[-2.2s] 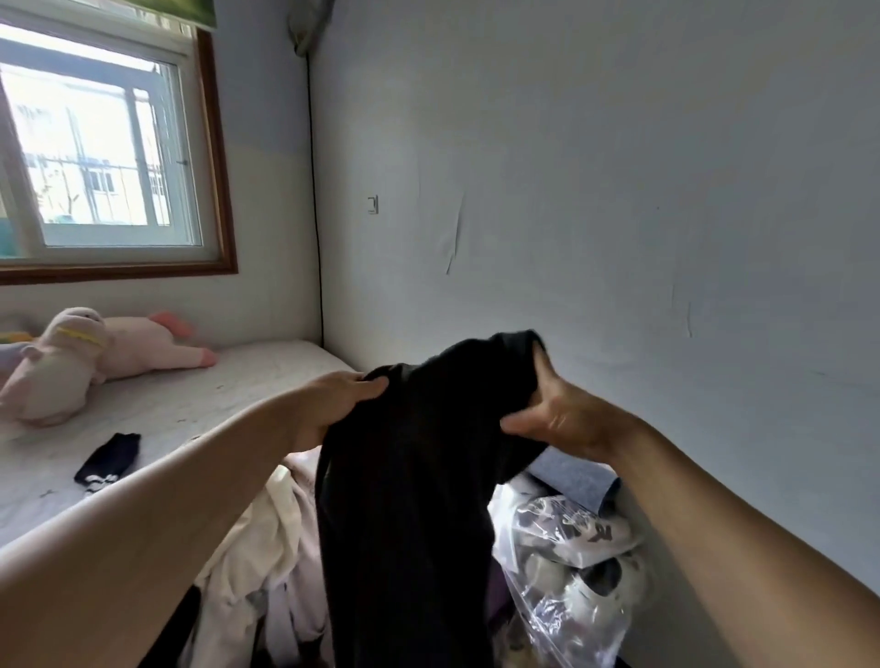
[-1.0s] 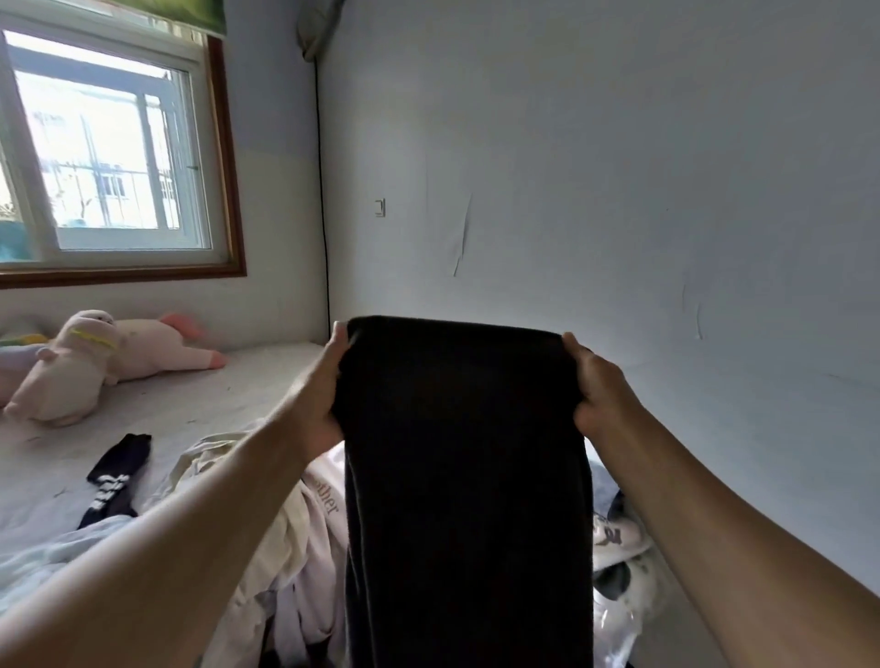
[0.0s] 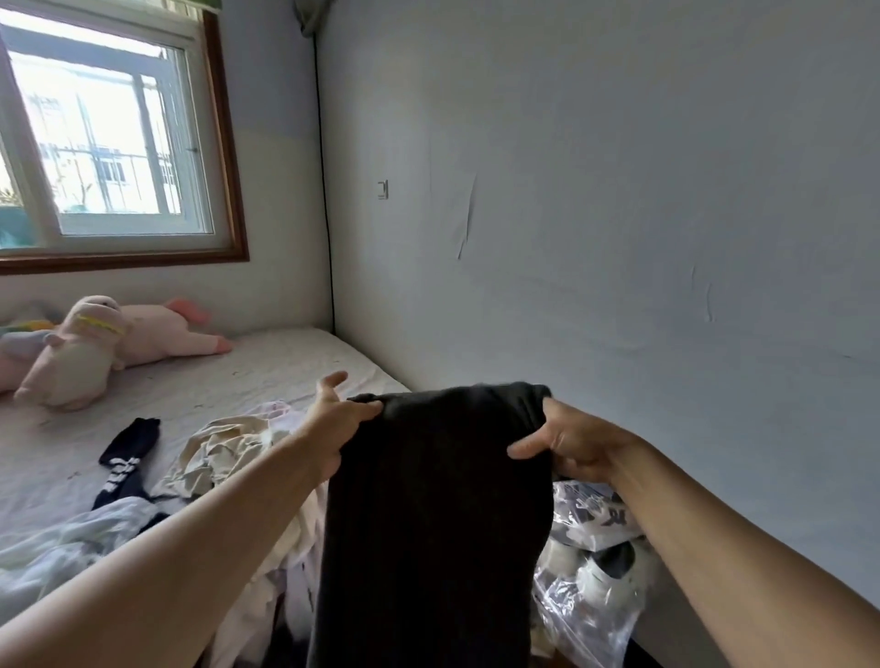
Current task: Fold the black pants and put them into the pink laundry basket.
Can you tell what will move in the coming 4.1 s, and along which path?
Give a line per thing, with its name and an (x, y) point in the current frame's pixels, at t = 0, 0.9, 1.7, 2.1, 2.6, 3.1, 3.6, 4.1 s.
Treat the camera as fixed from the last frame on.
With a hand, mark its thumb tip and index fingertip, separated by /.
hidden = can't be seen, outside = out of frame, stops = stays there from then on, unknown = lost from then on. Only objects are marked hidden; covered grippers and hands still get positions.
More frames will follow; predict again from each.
black pants: (433, 523) (433, 519) (475, 505) (471, 496) (461, 603) (482, 599) outside outside
left hand: (381, 404)/(357, 372) (403, 403)/(393, 388) (439, 487)/(431, 462) (412, 428)/(412, 441) (436, 448)/(439, 467) (444, 463)/(414, 452) (554, 655)/(547, 618) outside
right hand: (504, 451)/(496, 422) (514, 399)/(516, 383) (451, 332)/(478, 344) (492, 337)/(533, 333) (428, 553)/(458, 451) (509, 541)/(517, 534) outside/(634, 651) outside

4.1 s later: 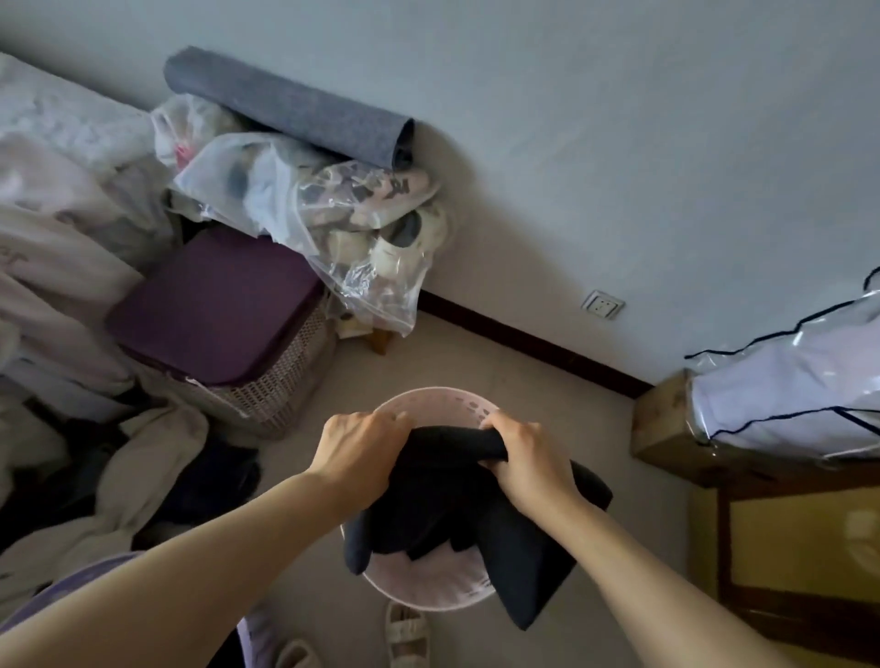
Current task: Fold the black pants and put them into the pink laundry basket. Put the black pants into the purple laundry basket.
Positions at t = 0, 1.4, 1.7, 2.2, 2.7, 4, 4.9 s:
black pants: (467, 503) (406, 527) stops
purple laundry basket: (137, 613) (137, 613) (137, 613) (137, 613) (137, 613) outside outside
left hand: (394, 444)/(404, 427) (308, 527)/(291, 496) (209, 603)/(192, 576) outside outside outside outside
right hand: (486, 446)/(478, 436) (355, 499)/(354, 460) (266, 556)/(268, 508) outside/(144, 634) outside/(171, 653) outside outside/(244, 667)

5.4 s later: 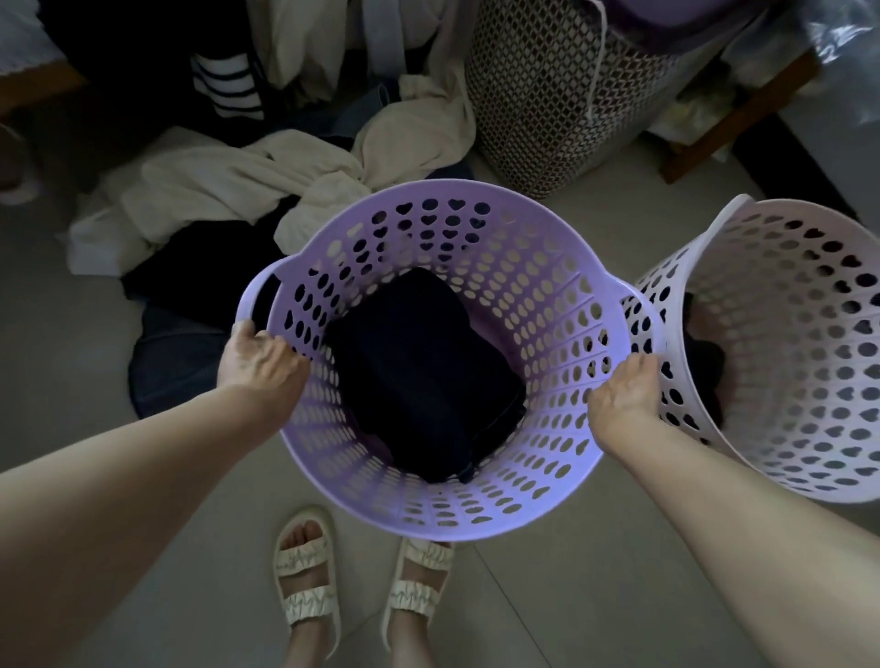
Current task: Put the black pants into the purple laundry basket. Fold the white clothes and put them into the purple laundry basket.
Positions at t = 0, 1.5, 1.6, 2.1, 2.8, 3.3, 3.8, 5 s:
purple laundry basket: (451, 358) (520, 361) stops
small white cloth: (316, 213) (316, 213) (316, 213) (316, 213) (316, 213) (316, 213) (306, 207) (495, 295)
left hand: (277, 367)/(285, 377) (284, 371)/(290, 316) (248, 372)/(255, 309) (12, 389)/(17, 329) (196, 248)/(204, 202) (291, 265)/(298, 240) (257, 207)/(265, 206) (327, 167)/(347, 152)
right hand: (609, 419)/(616, 387) (463, 355)/(456, 318) (426, 354)/(421, 313) (182, 292)/(190, 261) (292, 227)/(294, 206) (327, 231)/(332, 211) (300, 221)/(301, 181) (510, 192)/(526, 179)

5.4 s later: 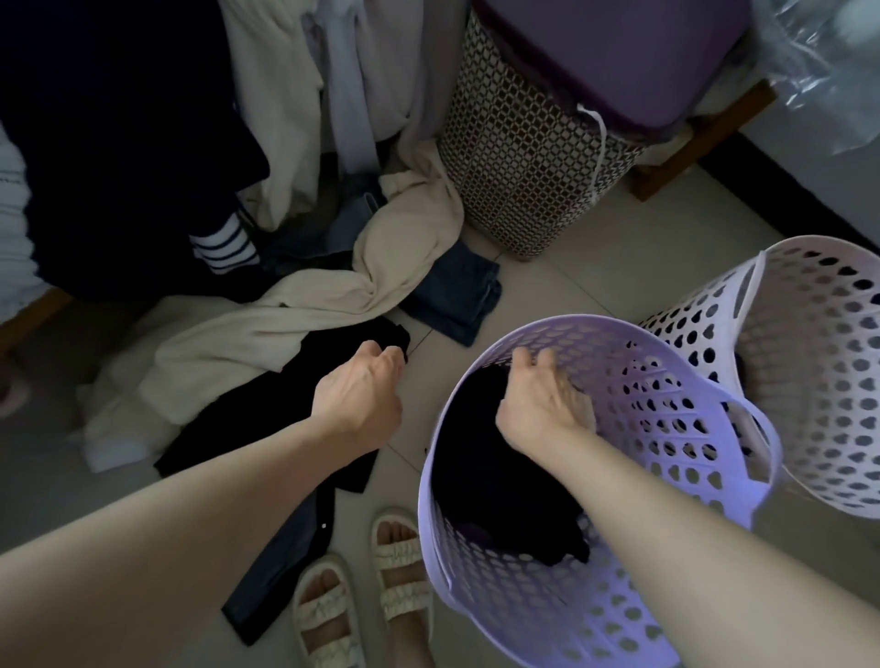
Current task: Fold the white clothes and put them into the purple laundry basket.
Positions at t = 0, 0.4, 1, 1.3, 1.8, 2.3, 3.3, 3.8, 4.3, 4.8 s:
small white cloth: (583, 410) (549, 400) (549, 400) (549, 400) (549, 400) hidden hidden hidden hidden hidden
cream white pants: (286, 317) (286, 317) (286, 317) (280, 315) (272, 318) (168, 315) hidden hidden hidden hidden
left hand: (389, 390)/(393, 368) (319, 385)/(317, 362) (249, 385)/(255, 356) (267, 375)/(265, 352) (235, 343)/(227, 335) (155, 197)/(148, 210) unknown
right hand: (510, 397)/(521, 356) (389, 385)/(392, 341) (325, 395)/(324, 361) (321, 389)/(316, 361) (301, 388)/(293, 348) (122, 221)/(130, 198) unknown

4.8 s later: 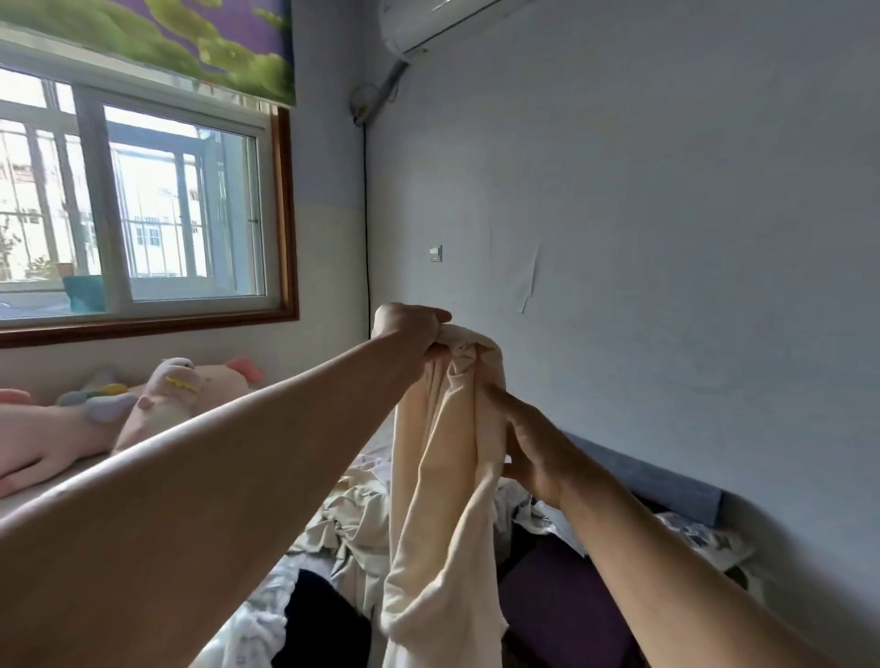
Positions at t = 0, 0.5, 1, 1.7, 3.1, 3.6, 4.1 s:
cream white pants: (444, 503) (407, 484) (376, 477) (329, 478) (317, 451) (375, 511) (363, 537)
left hand: (430, 333)/(453, 321) (407, 298)/(416, 277) (269, 291)/(265, 302) (281, 318)/(294, 341) (210, 248)/(220, 235) (292, 447)/(288, 436) (290, 377)/(274, 382)
right hand: (471, 375)/(460, 403) (418, 415)/(476, 395) (492, 401)/(494, 410) (385, 348)/(360, 355) (365, 386)/(356, 396) (416, 327)/(403, 339) (433, 404)/(435, 389)

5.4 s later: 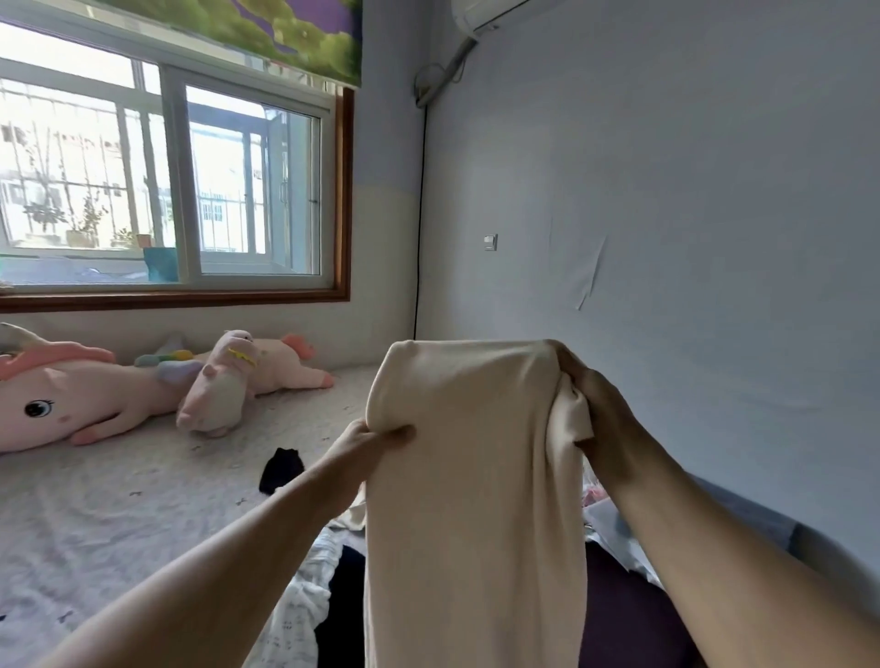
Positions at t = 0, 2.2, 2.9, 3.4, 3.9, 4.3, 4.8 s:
cream white pants: (476, 503) (430, 545) (457, 551) (437, 562) (472, 581) (471, 658) outside
left hand: (430, 441)/(423, 435) (383, 409)/(378, 397) (442, 454)/(433, 445) (437, 448)/(432, 445) (435, 538)/(434, 504) (478, 534)/(487, 558) (547, 604)/(552, 632)
right hand: (547, 345)/(526, 367) (532, 451)/(522, 419) (559, 412)/(594, 400) (482, 487)/(504, 461) (521, 431)/(534, 447) (528, 563)/(536, 511) outside/(567, 658)

